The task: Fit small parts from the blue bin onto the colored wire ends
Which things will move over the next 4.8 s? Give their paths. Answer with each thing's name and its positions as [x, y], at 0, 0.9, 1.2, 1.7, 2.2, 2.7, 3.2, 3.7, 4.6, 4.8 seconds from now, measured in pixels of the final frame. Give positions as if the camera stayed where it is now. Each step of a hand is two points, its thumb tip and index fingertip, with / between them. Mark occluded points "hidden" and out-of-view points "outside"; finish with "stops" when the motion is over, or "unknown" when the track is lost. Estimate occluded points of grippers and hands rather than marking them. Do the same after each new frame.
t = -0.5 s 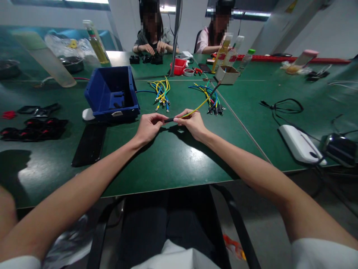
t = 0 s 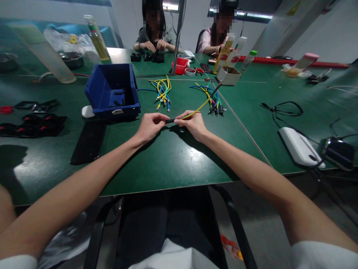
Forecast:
yellow wire with black end: [201, 105] [201, 106] [200, 101] [201, 100] [199, 102] [194, 99] [195, 95] [197, 96] [197, 93] [197, 93]
left hand: [168, 123]/[170, 121] [170, 123]/[169, 121] [172, 125]/[171, 124] [176, 123]/[171, 123] [173, 124]/[171, 127] [173, 124]/[170, 128] [170, 125]/[167, 133] stops

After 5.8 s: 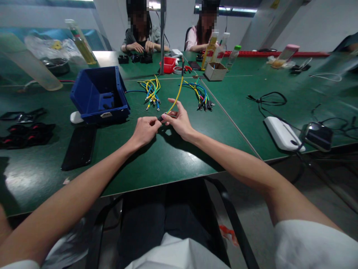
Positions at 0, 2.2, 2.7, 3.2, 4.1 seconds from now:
yellow wire with black end: [180, 90] [195, 83] [203, 86] hidden hidden
right hand: [160, 114]/[167, 100] [193, 99]/[196, 90] [201, 97]/[204, 92] [204, 96]/[205, 94] [205, 98]/[206, 97]

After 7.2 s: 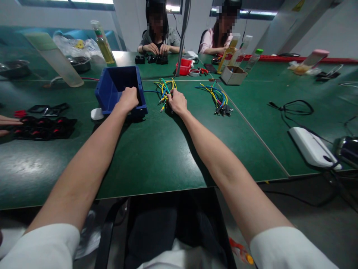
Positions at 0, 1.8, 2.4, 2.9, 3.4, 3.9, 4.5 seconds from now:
yellow-green wire: [167, 87] [183, 78] [189, 88] [202, 90] [206, 83] [207, 93] [201, 94]
small black terminal sleeve: hidden hidden hidden hidden hidden [148, 98] [172, 119]
left hand: [136, 101]/[136, 96] [137, 102]/[136, 96] [135, 103]/[137, 97] [135, 103]/[135, 97] [137, 90]/[134, 87] [148, 99]/[148, 96] [173, 123]/[175, 118]
right hand: [168, 94]/[169, 94] [173, 91]/[176, 90] [173, 110]/[177, 113] [181, 117]/[185, 119] [180, 119]/[182, 121] [185, 113]/[186, 117] [184, 114]/[187, 116]

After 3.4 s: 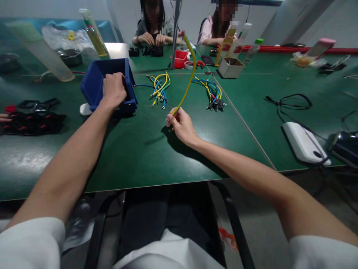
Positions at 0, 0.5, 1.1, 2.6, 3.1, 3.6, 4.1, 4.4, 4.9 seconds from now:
yellow-green wire: [192, 75] [195, 87] [189, 88] [185, 84] [184, 82] [184, 80] [184, 83] [189, 81] [193, 85]
small black terminal sleeve: hidden [133, 92] [160, 114] [167, 123] [170, 123] [167, 123] [167, 123] [165, 121] [164, 122]
left hand: [126, 84]/[123, 81] [135, 94]/[134, 90] [162, 118]/[163, 113] [168, 126]/[170, 124] [169, 127]/[172, 125] [167, 127]/[169, 126] [168, 125]/[169, 124] [167, 124]/[168, 123] [166, 123]/[167, 123]
right hand: [167, 114]/[170, 116] [173, 108]/[176, 112] [172, 109]/[176, 111] [171, 109]/[175, 111] [170, 111]/[173, 110] [167, 114]/[173, 114] [166, 116]/[172, 115] [165, 115]/[172, 115] [163, 117]/[171, 117]

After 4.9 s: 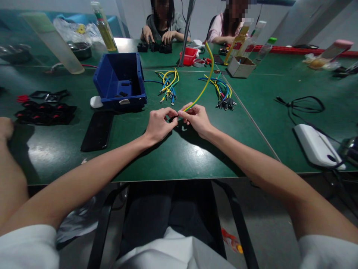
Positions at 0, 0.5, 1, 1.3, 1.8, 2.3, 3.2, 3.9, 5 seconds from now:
yellow-green wire: [208, 81] [219, 93] [216, 92] [211, 89] [214, 91] [214, 93] [218, 87] [220, 91] [223, 91]
left hand: [177, 118]/[178, 118] [175, 118]/[177, 118] [175, 118]/[176, 117] [177, 117]/[177, 116] [177, 118]/[178, 117] [181, 117]/[179, 115] stops

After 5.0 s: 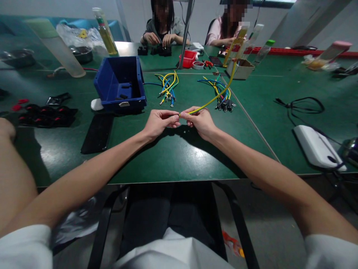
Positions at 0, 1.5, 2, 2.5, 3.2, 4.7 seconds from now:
yellow-green wire: [221, 93] [217, 93] [218, 97] [218, 99] [214, 98] [216, 100]
right hand: [178, 114]/[183, 116] [183, 108]/[192, 113] [182, 110]/[191, 114] [179, 115]/[189, 117] [181, 112]/[188, 115] [179, 114]/[186, 116]

